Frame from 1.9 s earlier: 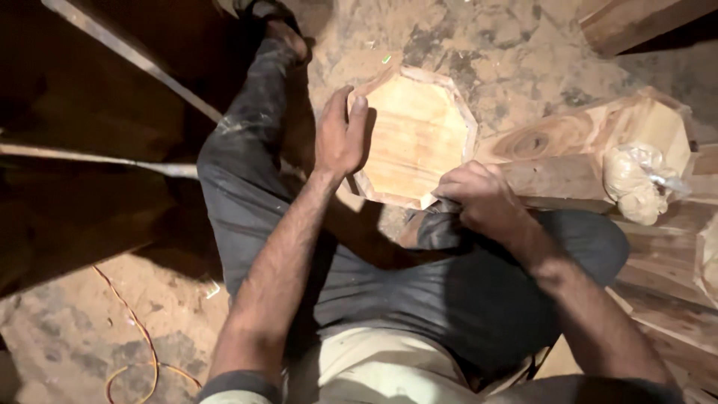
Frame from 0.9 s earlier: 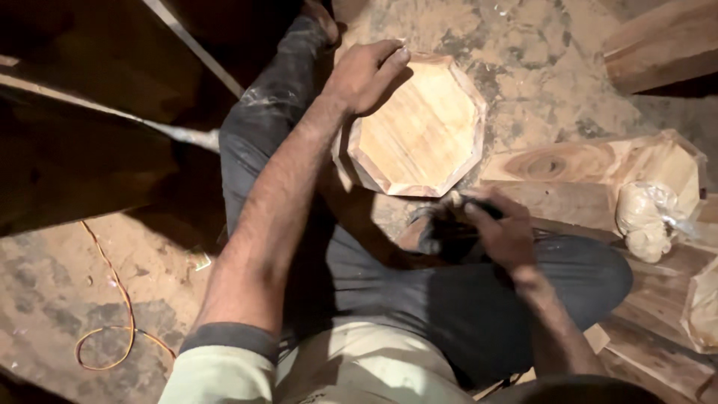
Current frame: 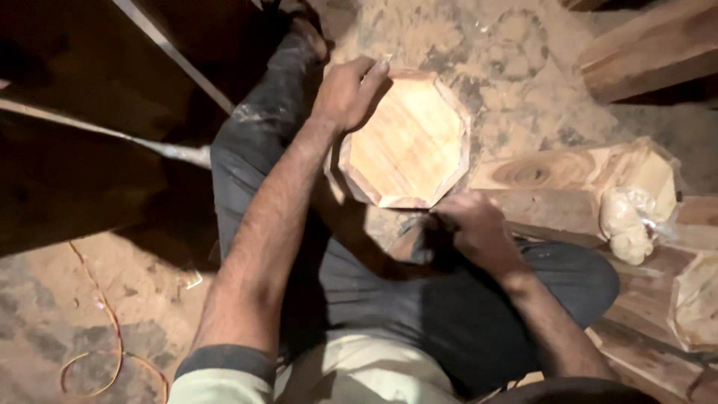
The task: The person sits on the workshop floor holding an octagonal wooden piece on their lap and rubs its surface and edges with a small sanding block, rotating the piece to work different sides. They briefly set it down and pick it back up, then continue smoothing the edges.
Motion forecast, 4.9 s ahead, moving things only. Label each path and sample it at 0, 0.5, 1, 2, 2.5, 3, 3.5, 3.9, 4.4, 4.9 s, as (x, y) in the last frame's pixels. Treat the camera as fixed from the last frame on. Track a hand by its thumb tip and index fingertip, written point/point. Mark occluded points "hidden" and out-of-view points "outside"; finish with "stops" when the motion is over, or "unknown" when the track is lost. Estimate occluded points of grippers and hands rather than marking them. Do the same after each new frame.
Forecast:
octagonal wooden piece: (404, 139) (404, 139) (403, 139) (400, 145) (406, 144) (386, 124) (393, 119) stops
small dark sanding tool: (443, 217) (448, 214) (494, 179) (461, 171) (465, 197) (504, 175) (449, 163) (446, 176) (436, 194) (438, 189)
left hand: (385, 66)/(378, 72) (382, 64)/(370, 73) (381, 65)/(372, 72) (374, 73)/(367, 76) (350, 95)/(334, 68) (346, 120)/(302, 72) (344, 95)/(324, 77) stops
right hand: (463, 224)/(438, 207) (439, 216)/(436, 199) (482, 183)/(479, 172) (462, 186)/(464, 169) (464, 202)/(469, 188) (498, 178)/(499, 175) (441, 167)/(439, 155) (441, 175)/(438, 169) (440, 196)/(426, 177) (423, 188)/(437, 185)

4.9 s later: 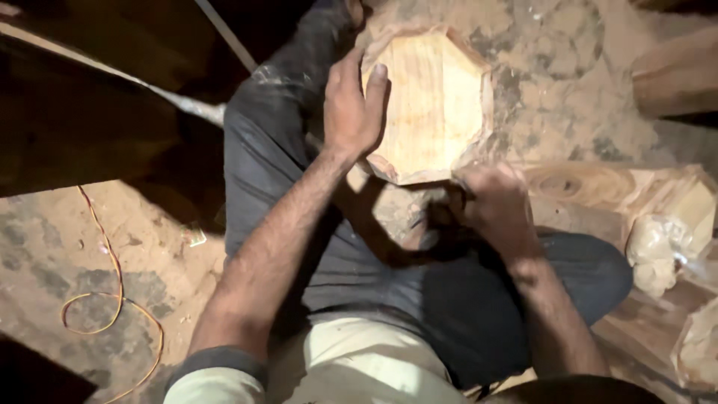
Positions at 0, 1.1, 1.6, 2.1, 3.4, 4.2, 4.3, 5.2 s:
octagonal wooden piece: (424, 104) (425, 102) (426, 104) (423, 106) (412, 113) stops
small dark sanding tool: (462, 187) (415, 203) (417, 196) (415, 199) (484, 154) (489, 141) (496, 125) (476, 111)
left hand: (379, 71)/(359, 46) (378, 68)/(360, 44) (379, 68)/(361, 43) (378, 67)/(354, 40) (360, 77)/(346, 57) stops
right hand: (446, 184)/(462, 184) (422, 209)/(403, 186) (421, 210)/(407, 185) (423, 208)/(409, 192) (495, 156)/(481, 149) (483, 144)/(482, 133) (487, 132)/(483, 120) (473, 117)/(474, 101)

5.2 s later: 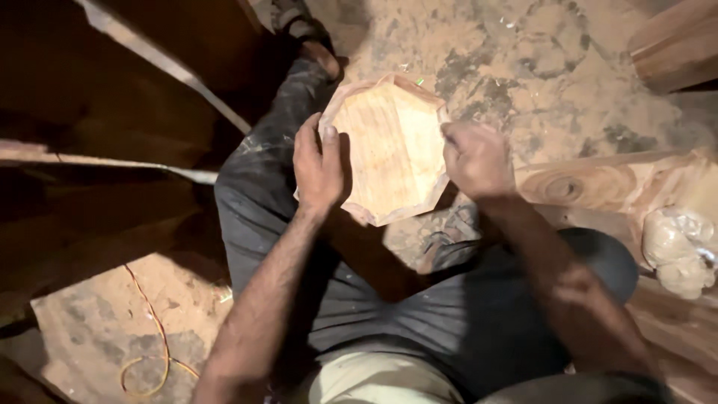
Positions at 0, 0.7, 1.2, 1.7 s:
small dark sanding tool: (449, 136) (464, 132) (467, 160) (438, 138)
right hand: (448, 142)/(444, 127) (458, 134)/(455, 124) (470, 163)/(456, 152) (445, 143)/(429, 137)

